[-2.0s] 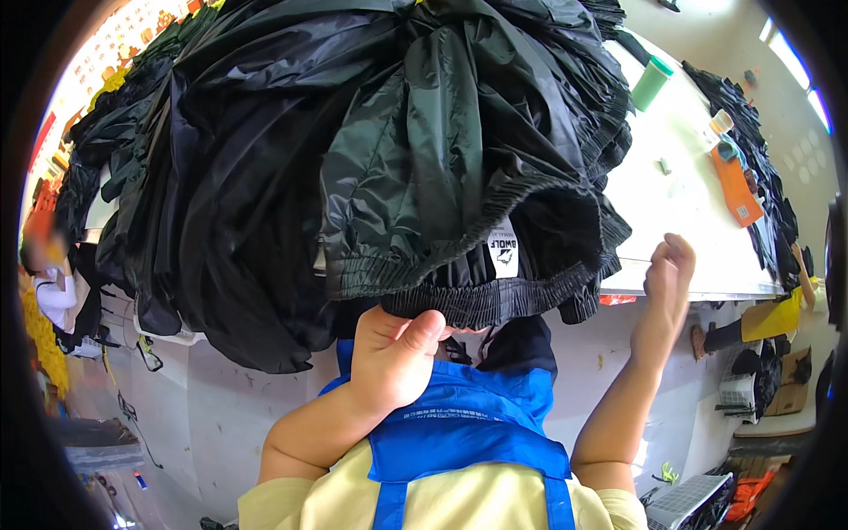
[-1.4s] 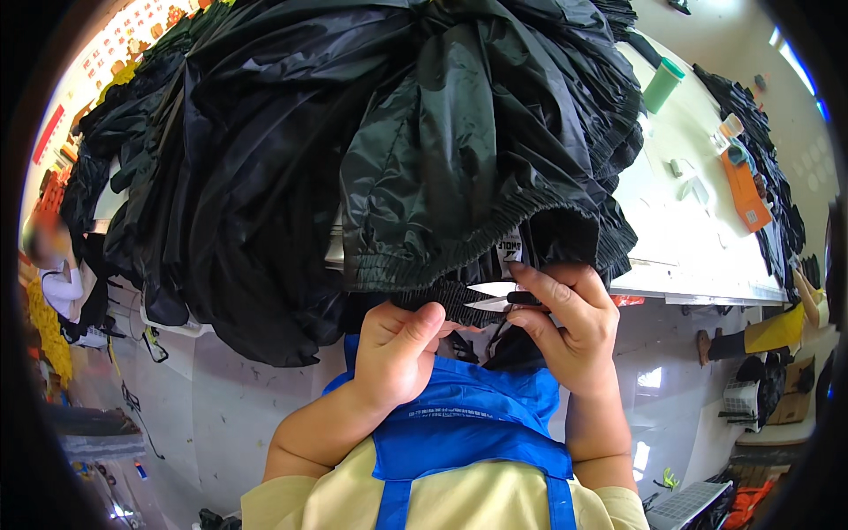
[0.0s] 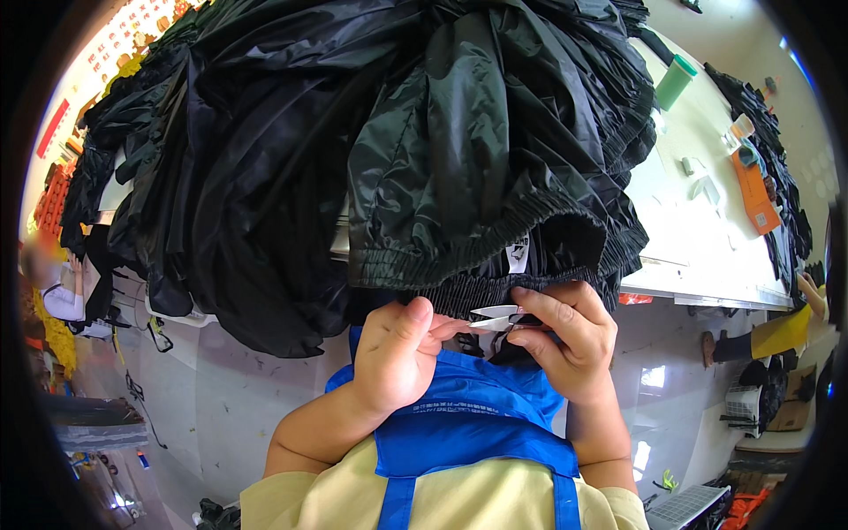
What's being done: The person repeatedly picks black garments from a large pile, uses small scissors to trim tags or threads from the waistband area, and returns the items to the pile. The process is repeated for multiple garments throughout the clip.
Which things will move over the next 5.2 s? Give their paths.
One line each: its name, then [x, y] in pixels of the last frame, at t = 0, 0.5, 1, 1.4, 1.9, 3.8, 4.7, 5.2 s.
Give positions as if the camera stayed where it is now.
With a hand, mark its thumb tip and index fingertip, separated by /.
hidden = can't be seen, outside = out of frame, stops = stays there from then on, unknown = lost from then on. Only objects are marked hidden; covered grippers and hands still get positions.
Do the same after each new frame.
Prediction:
small thread snips: [504, 318] [514, 317] [505, 305] [506, 295] [507, 295] [679, 242] [550, 306] [520, 309]
black elastic-waist pants: [464, 172] [464, 176] [464, 177] [463, 173] [463, 174] [287, 85] stops
black elastic-waist pants: hidden hidden hidden hidden hidden [579, 192] [512, 198] [504, 188]
left hand: [402, 301]/[457, 323] [398, 301]/[460, 322] [421, 307]/[477, 302] [420, 303]/[474, 300] [424, 305]/[462, 325] [541, 253]/[541, 192] [480, 348]/[462, 316] [478, 332]/[474, 326]
right hand: [506, 337]/[520, 294] [508, 335]/[527, 292] [506, 324]/[523, 282] [506, 312]/[521, 272] [501, 317]/[518, 273] [648, 241]/[637, 202] [549, 334]/[576, 289] [543, 332]/[553, 298]

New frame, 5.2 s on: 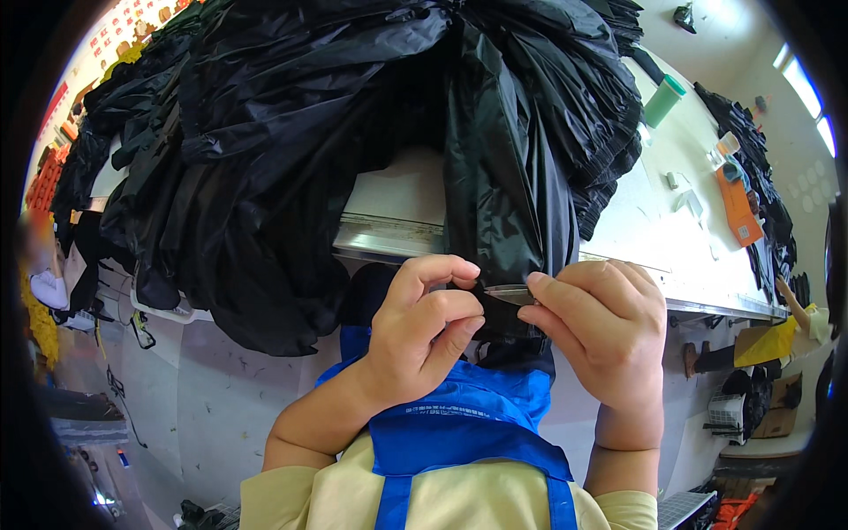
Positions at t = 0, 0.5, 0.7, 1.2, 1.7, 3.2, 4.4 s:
small thread snips: [519, 294] [501, 348] [486, 340] [620, 210] [568, 184] [553, 281] [553, 276]
black elastic-waist pants: [506, 185] [497, 208] [484, 202] [514, 191] [490, 152] [504, 167] [508, 163]
left hand: [477, 319]/[475, 312] [449, 275]/[445, 262] [457, 294]/[420, 250] [411, 271]/[438, 240] [537, 271]/[577, 261] [486, 255]/[478, 237] [496, 266]/[490, 259]
right hand: [540, 317]/[550, 283] [469, 363]/[505, 303] [493, 331]/[498, 303] [595, 226]/[581, 244] [565, 195]/[536, 199] [540, 300]/[570, 273] [540, 294]/[570, 269]

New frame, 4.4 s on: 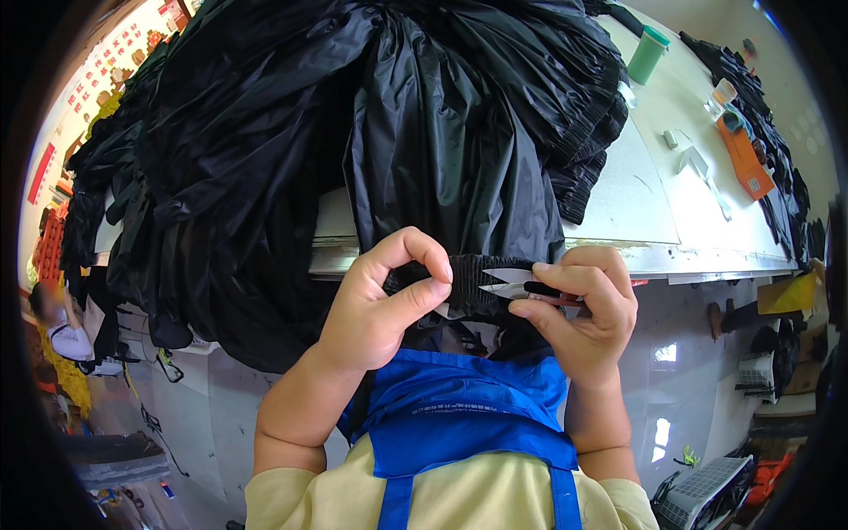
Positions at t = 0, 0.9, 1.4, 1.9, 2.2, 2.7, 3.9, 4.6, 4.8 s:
small thread snips: [523, 285] [542, 292] [520, 284] [575, 313] [548, 387] [520, 364] [637, 316] [614, 156] [623, 140]
black elastic-waist pants: [450, 166] [453, 167] [454, 166] [449, 176] [446, 210] [440, 212] [236, 183] [280, 97] [273, 171]
left hand: [449, 286]/[442, 280] [449, 296]/[442, 283] [451, 300]/[444, 288] [437, 317]/[425, 302] [403, 336]/[407, 352] [425, 354]/[412, 361] [85, 206]/[80, 188] [194, 163]/[202, 137] [204, 194]/[220, 164]
right hand: [513, 305]/[542, 276] [522, 310]/[556, 284] [508, 303]/[540, 276] [543, 306]/[560, 294] [533, 351]/[548, 343] [497, 401]/[529, 340] [632, 340]/[625, 299] [604, 158]/[614, 137] [602, 136]/[608, 140]

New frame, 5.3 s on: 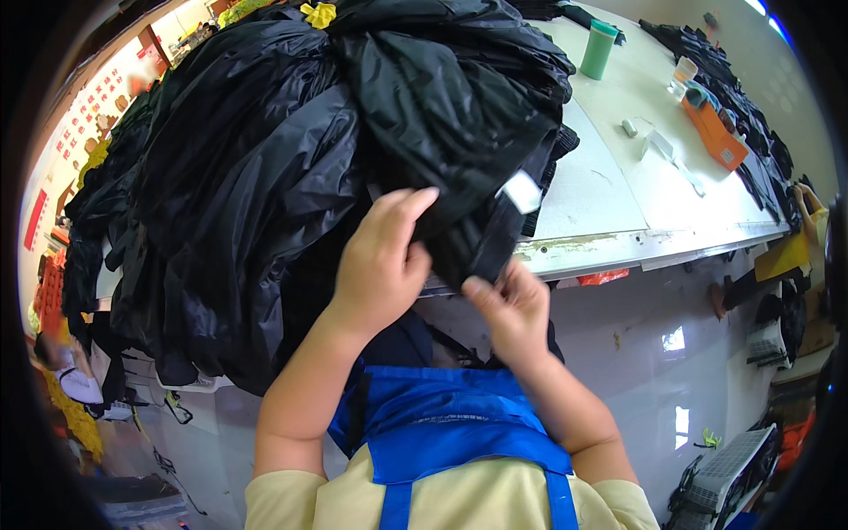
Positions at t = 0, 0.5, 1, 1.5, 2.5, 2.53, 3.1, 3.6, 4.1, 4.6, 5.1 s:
small thread snips: [532, 217] [451, 342] [480, 180] [477, 198] [491, 324] [496, 324] [450, 331] [452, 331] [465, 331] [439, 357] [446, 340]
black elastic-waist pants: [450, 139] [423, 176] [392, 156] [386, 188] [398, 201] [398, 201] [399, 202] [397, 202] stops
left hand: [408, 245]/[425, 197] [446, 363]/[450, 334] [370, 284]/[376, 237] [346, 336]/[381, 291] [333, 315]/[385, 293] [332, 314]/[386, 293] [333, 314]/[389, 292] [340, 315]/[388, 291] [345, 324]/[383, 292] [351, 324]/[383, 296] [336, 324]/[382, 302]
right hand: [463, 285]/[474, 285] [422, 341]/[423, 325] [496, 185]/[470, 164] [470, 215]/[475, 211] [451, 336]/[452, 312] [453, 342]/[463, 303] [453, 341]/[466, 319] [458, 340]/[472, 324] [458, 347]/[476, 328] [451, 363]/[459, 343] [457, 349]/[463, 324]

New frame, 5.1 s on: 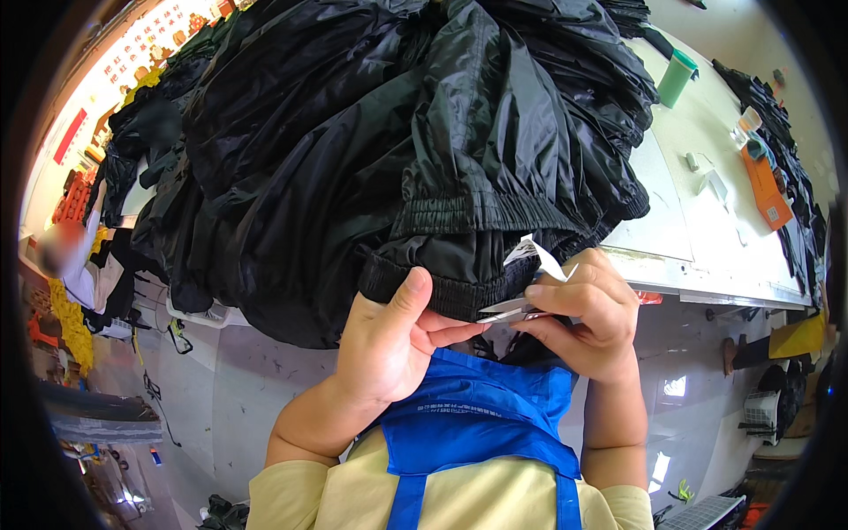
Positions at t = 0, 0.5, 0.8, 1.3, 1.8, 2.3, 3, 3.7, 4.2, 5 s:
small thread snips: [513, 311] [514, 309] [573, 320] [577, 349] [494, 313] hidden hidden [604, 260] [573, 268] [549, 283]
black elastic-waist pants: [484, 166] [481, 162] [513, 135] [478, 152] [483, 158] [474, 152] [470, 150] [498, 133] [505, 139] [516, 144]
left hand: [409, 270]/[458, 259] [411, 270]/[454, 253] [475, 278]/[494, 303] [398, 269]/[441, 249] [403, 272]/[446, 249] [389, 267]/[437, 239] [369, 262]/[420, 242] [477, 255]/[474, 240] [460, 241]/[463, 227] [479, 268]/[462, 263]
right hand: [519, 325]/[537, 298] [515, 325]/[538, 298] [526, 336]/[554, 302] [498, 321]/[512, 310] [490, 326]/[510, 296] [505, 304]/[562, 225] [523, 293]/[562, 257] [584, 248]/[564, 227] [562, 300]/[590, 245] [532, 306]/[566, 277]

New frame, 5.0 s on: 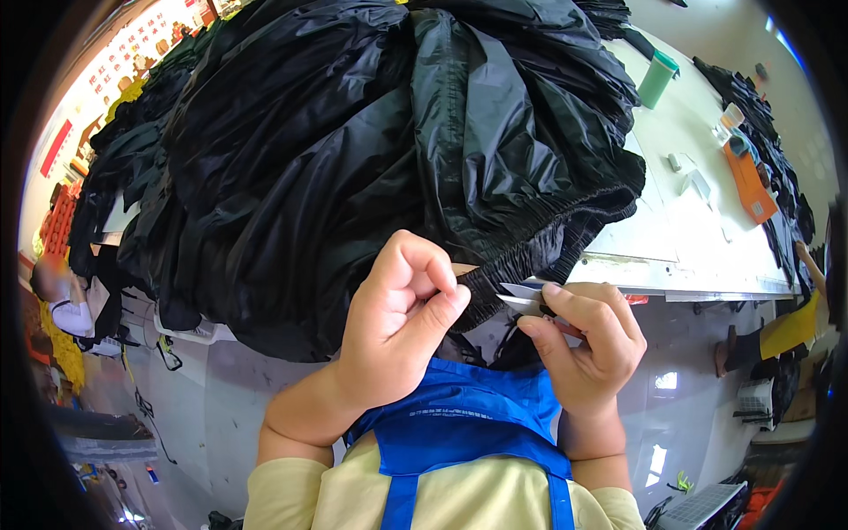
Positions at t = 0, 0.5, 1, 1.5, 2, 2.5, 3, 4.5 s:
small thread snips: [533, 301] [517, 304] [526, 304] [569, 312] [643, 226] [635, 222] [605, 248] [606, 248]
black elastic-waist pants: [497, 159] [501, 155] [496, 158] [476, 154] [300, 111] [350, 128] stops
black elastic-waist pants: hidden hidden hidden hidden [533, 173] [544, 180] [540, 190] [529, 180]
left hand: [463, 291]/[446, 287] [460, 308]/[440, 307] [454, 308]/[437, 303] [390, 290]/[378, 286] [214, 191]/[218, 178] [556, 289]/[555, 221] [552, 287]/[524, 229] [508, 267]/[504, 259]
right hand: [516, 323]/[549, 295] [503, 321]/[537, 304] [496, 331]/[537, 298] [540, 326]/[574, 273] [625, 229]/[625, 201] [617, 229]/[610, 231] [576, 265]/[575, 266] [606, 267]/[629, 241]

